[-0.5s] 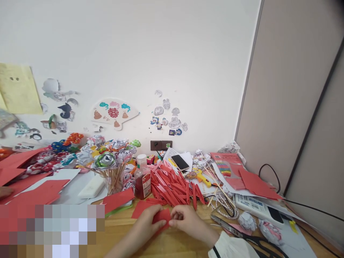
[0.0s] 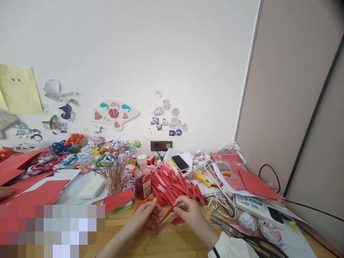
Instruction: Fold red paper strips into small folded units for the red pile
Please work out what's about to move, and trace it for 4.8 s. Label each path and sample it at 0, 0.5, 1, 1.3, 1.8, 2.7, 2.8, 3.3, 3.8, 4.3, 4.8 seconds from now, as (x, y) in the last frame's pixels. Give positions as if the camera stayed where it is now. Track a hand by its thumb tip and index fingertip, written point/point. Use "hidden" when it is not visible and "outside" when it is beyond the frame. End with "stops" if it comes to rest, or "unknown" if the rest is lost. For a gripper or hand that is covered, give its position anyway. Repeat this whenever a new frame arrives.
red paper rectangle: (166, 215) (162, 222) (164, 222) (164, 217) (166, 218) (169, 216) (168, 216) (169, 215) (170, 211) (170, 212) (172, 206)
left hand: (159, 198)/(161, 211) (170, 218)/(168, 224) (173, 221)/(170, 224) (171, 217)/(168, 223) (171, 213)/(168, 223) (171, 218)/(170, 226) (173, 220)/(172, 225) (171, 215)/(166, 230) (169, 212)/(162, 225) (171, 216)/(164, 225) (168, 210)/(161, 219)
right hand: (174, 209)/(175, 208) (172, 213)/(174, 213) (171, 214)/(173, 215) (170, 216)/(170, 214) (173, 210)/(174, 214) (173, 206)/(177, 204) (173, 206)/(176, 204) (174, 205)/(175, 208) (177, 201)/(178, 203) (172, 208)/(176, 209) (176, 202)/(178, 203)

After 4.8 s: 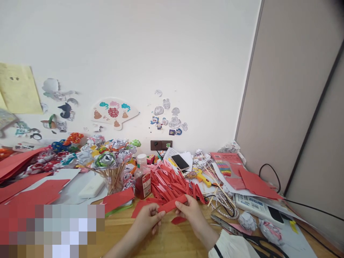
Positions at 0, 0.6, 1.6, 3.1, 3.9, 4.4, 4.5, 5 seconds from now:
red paper rectangle: (171, 206) (175, 208) (171, 204) (165, 217) (163, 223) stops
left hand: (168, 210)/(160, 218) (171, 214)/(165, 222) (169, 211)/(161, 219) (171, 215)/(168, 222) (170, 210)/(168, 220) (170, 214)/(165, 224) (170, 213)/(165, 223) (171, 214)/(168, 222)
right hand: (176, 201)/(178, 202) (166, 216)/(166, 220) (177, 200)/(178, 210) (172, 206)/(172, 214) (168, 218)/(174, 219) (169, 212)/(173, 223) (168, 214)/(172, 223) (168, 215)/(172, 225)

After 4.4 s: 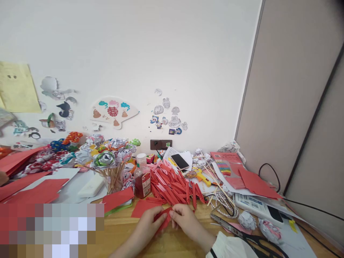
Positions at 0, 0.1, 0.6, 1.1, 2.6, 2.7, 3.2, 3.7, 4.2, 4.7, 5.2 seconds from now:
red paper rectangle: (163, 221) (164, 221) (163, 223) (161, 236) (168, 239) (168, 239) (171, 240) (173, 239) (173, 239) (173, 236) (175, 236)
right hand: (169, 211)/(172, 222) (167, 214)/(172, 222) (167, 214)/(172, 224) (170, 214)/(169, 218) (173, 219)/(172, 226) (172, 220)/(171, 226) (169, 219)/(172, 226) (171, 213)/(173, 221) stops

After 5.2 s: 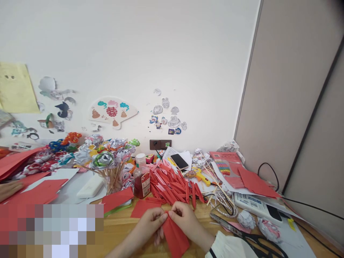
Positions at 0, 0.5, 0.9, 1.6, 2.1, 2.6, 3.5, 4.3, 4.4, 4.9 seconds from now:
red paper rectangle: (175, 236) (175, 236) (175, 236) (175, 238) (175, 237) (171, 229) (165, 207) (167, 204) stops
left hand: (169, 212)/(166, 224) (169, 212)/(166, 223) (169, 215)/(166, 223) (170, 220)/(164, 224) (171, 217)/(164, 224) (167, 208)/(161, 218) (166, 208)/(164, 214) (171, 215)/(168, 215) (171, 214)/(168, 216) (170, 213)/(167, 219)
right hand: (170, 213)/(172, 219) (170, 213)/(172, 219) (170, 214)/(172, 220) (169, 217)/(170, 221) (169, 215)/(170, 221) (169, 214)/(174, 223) (171, 215)/(166, 211) (169, 215)/(168, 216) stops

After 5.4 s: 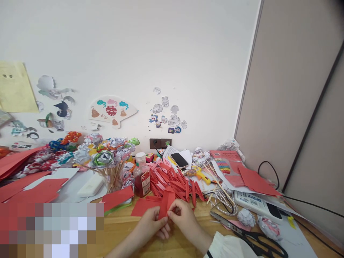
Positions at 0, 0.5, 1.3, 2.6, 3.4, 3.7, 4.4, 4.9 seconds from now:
left hand: (172, 215)/(167, 219) (173, 216)/(168, 218) (164, 221)/(167, 225) (168, 218)/(163, 216) (169, 219)/(166, 218) (167, 215)/(165, 218) (170, 213)/(165, 216) (172, 210)/(165, 216)

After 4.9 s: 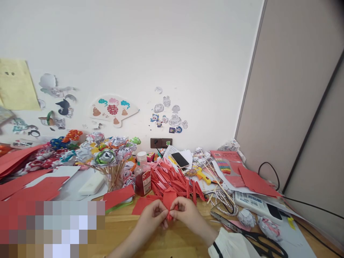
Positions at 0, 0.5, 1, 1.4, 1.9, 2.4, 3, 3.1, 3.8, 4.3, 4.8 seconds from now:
red paper rectangle: (169, 204) (169, 206) (169, 205) (169, 203) (168, 200) (170, 199) (169, 212) (169, 209) (168, 205) (168, 210) (169, 214)
left hand: (172, 209)/(165, 215) (172, 210)/(167, 207) (175, 216)/(168, 197) (170, 207)/(166, 192) (169, 207)/(162, 190) (164, 205)/(159, 215) (162, 212)/(160, 222) (164, 206)/(161, 216) (162, 199)/(165, 196) (164, 199)/(163, 206) (169, 210)/(170, 211)
right hand: (169, 213)/(171, 210) (168, 210)/(169, 206) (170, 212)/(169, 204) (169, 209)/(170, 202) (174, 201)/(173, 197) (179, 197)/(177, 202) (178, 201)/(173, 200) (177, 201)/(174, 203) (177, 199)/(174, 196) (178, 203)/(173, 203) (172, 211)/(169, 208)

